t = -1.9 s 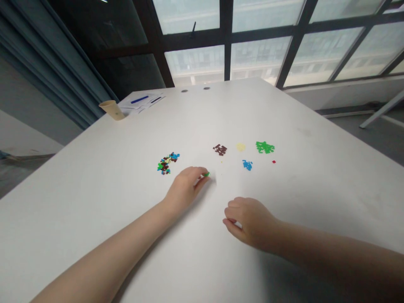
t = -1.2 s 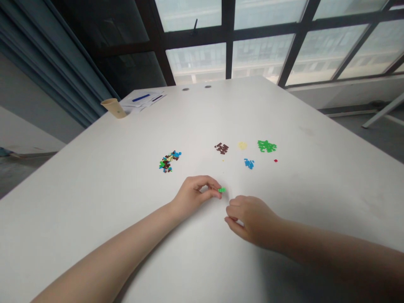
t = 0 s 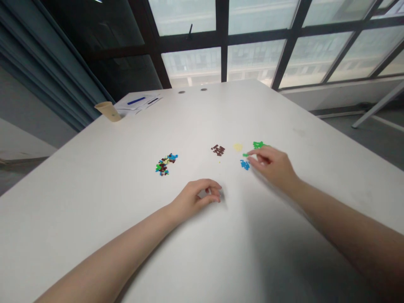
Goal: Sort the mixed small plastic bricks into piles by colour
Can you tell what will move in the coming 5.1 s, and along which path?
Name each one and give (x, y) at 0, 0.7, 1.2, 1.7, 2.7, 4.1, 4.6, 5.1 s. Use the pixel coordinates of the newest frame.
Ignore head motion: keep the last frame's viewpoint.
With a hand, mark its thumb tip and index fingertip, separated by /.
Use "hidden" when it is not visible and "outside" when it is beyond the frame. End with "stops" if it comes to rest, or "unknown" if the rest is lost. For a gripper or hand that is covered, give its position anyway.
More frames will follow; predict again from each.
green plastic brick: (246, 155) (269, 152) stops
blue plastic brick: hidden hidden hidden (174, 158) (223, 192) (243, 173) (246, 171) hidden
left hand: (219, 198)/(220, 193) (219, 196)/(220, 197) (218, 195)/(221, 197) (165, 160)/(172, 158) (222, 195)/(227, 193) (225, 198)/(226, 198) (226, 201)/(227, 201) (180, 162)/(185, 156)
right hand: (251, 160)/(248, 158) (269, 155)/(272, 157) (269, 152)/(270, 156) (264, 155)/(262, 157) (237, 210)/(246, 213) (246, 174)/(247, 175) (248, 170)/(253, 173) (242, 179)/(250, 187)

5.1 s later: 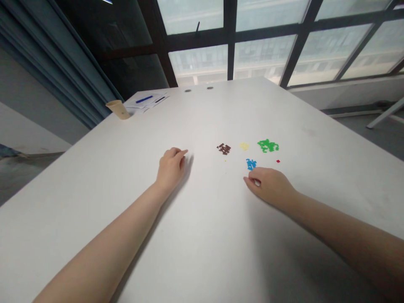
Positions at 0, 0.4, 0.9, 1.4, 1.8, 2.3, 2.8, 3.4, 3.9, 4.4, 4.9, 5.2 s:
blue plastic brick: hidden hidden (224, 188) (230, 194) (234, 200) (242, 176) (256, 172) hidden hidden hidden hidden hidden
left hand: (186, 159)/(191, 153) (184, 159)/(186, 157) (221, 188)/(228, 183) (230, 196)/(231, 194) (231, 201)/(233, 202) (229, 193)/(228, 195) (229, 195)/(230, 198) (187, 159)/(193, 157) (178, 157)/(181, 156) (176, 155)/(179, 154) (220, 188)/(224, 189) (224, 192)/(226, 194)
right hand: (248, 177)/(256, 186) (245, 181)/(253, 190) (241, 200)/(250, 204) (241, 202)/(250, 206) (239, 204)/(239, 201) (246, 179)/(245, 178) (258, 171)/(259, 171) (259, 171)/(262, 177) (248, 181)/(255, 189) (247, 182)/(255, 190) (241, 201)/(250, 205) (240, 198)/(248, 202)

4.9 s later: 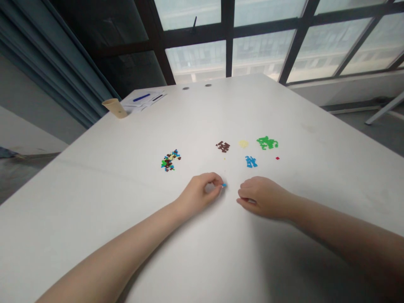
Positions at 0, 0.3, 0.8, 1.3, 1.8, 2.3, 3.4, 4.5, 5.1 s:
blue plastic brick: (224, 185) (228, 190) (231, 195) (232, 195) (238, 185) (261, 162) hidden hidden hidden
brown plastic brick: hidden hidden hidden hidden hidden hidden hidden (196, 158) (228, 192)
left hand: (220, 187)/(223, 188) (223, 190)/(226, 192) (226, 196)/(229, 196) (227, 198)/(229, 197) (223, 191)/(227, 190) (222, 190)/(226, 188) (178, 158)/(181, 156) (196, 159)/(198, 157) (228, 194)/(223, 191)
right hand: (241, 199)/(249, 203) (240, 196)/(248, 200) (238, 197)/(234, 196) (238, 197)/(236, 198) (244, 186)/(242, 186) (265, 162)/(265, 166) (244, 189)/(244, 192) (243, 190)/(243, 194) (242, 192)/(241, 195)

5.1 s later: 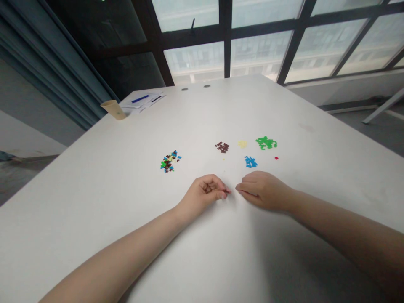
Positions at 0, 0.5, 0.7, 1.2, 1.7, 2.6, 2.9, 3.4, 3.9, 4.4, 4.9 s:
brown plastic brick: (228, 192) (228, 200) (228, 200) (230, 211) hidden hidden hidden (228, 194) (230, 152) (228, 150) hidden
blue plastic brick: (179, 157) (179, 157) (179, 157) (179, 157) (179, 157) (179, 157) (179, 157) (179, 157) (179, 157) (179, 157) (197, 167)
left hand: (227, 194)/(223, 191) (229, 206)/(222, 202) (229, 205)/(222, 203) (228, 192)/(224, 194) (236, 227)/(237, 227) (219, 181)/(223, 177) (223, 186)/(226, 180) (228, 193)/(226, 185) (227, 189)/(227, 191) (216, 178)/(218, 177) (182, 160)/(183, 162)
right hand: (241, 192)/(240, 195) (241, 192)/(241, 196) (239, 200)/(234, 196) (236, 194)/(234, 196) (241, 187)/(239, 192) (239, 191)/(238, 196) (241, 188)/(235, 187) (235, 194)/(226, 192) (233, 151)/(232, 152) (229, 148)/(231, 149) (233, 213)/(236, 220)

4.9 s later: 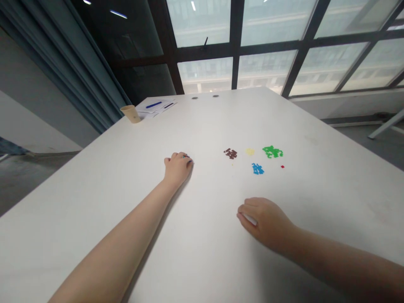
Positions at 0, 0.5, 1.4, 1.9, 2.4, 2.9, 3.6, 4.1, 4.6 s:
blue plastic brick: (207, 170) (232, 183) (244, 201) (243, 200) (268, 166) (264, 169) hidden hidden hidden
left hand: (193, 163)/(194, 165) (231, 181)/(235, 181) (244, 202)/(245, 199) (243, 200)/(241, 200) (241, 196)/(239, 197) (242, 197)/(239, 197) (184, 161)/(181, 161) (183, 160)/(183, 160) (242, 197)/(244, 202)
right hand: (242, 215)/(244, 222) (244, 227)/(250, 234) (250, 203)/(250, 199) (247, 202)/(246, 202) (270, 166)/(271, 168) (266, 170)/(265, 172) (250, 198)/(256, 206) stops

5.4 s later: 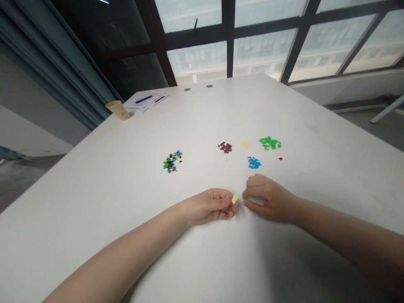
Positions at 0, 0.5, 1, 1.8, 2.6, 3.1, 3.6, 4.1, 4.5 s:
pale yellow plastic brick: (235, 199) (238, 203) (251, 165) (250, 145) hidden hidden hidden hidden hidden
small pale yellow plastic brick: hidden hidden hidden hidden hidden (181, 159) (228, 192) (232, 191) (234, 196)
left hand: (232, 200)/(236, 209) (236, 203)/(237, 214) (237, 201)/(239, 216) (239, 206)/(240, 219) (174, 160)/(177, 161) (179, 160)/(183, 160) (231, 195)/(228, 197) (232, 193)/(233, 199) (234, 199)/(234, 205)
right hand: (244, 202)/(245, 203) (243, 205)/(238, 204) (253, 166)/(252, 167) (250, 144)/(254, 147) (242, 203)/(236, 204) (241, 206)/(235, 207) (242, 207)/(236, 208) (241, 206)/(241, 211) (242, 201)/(238, 200)

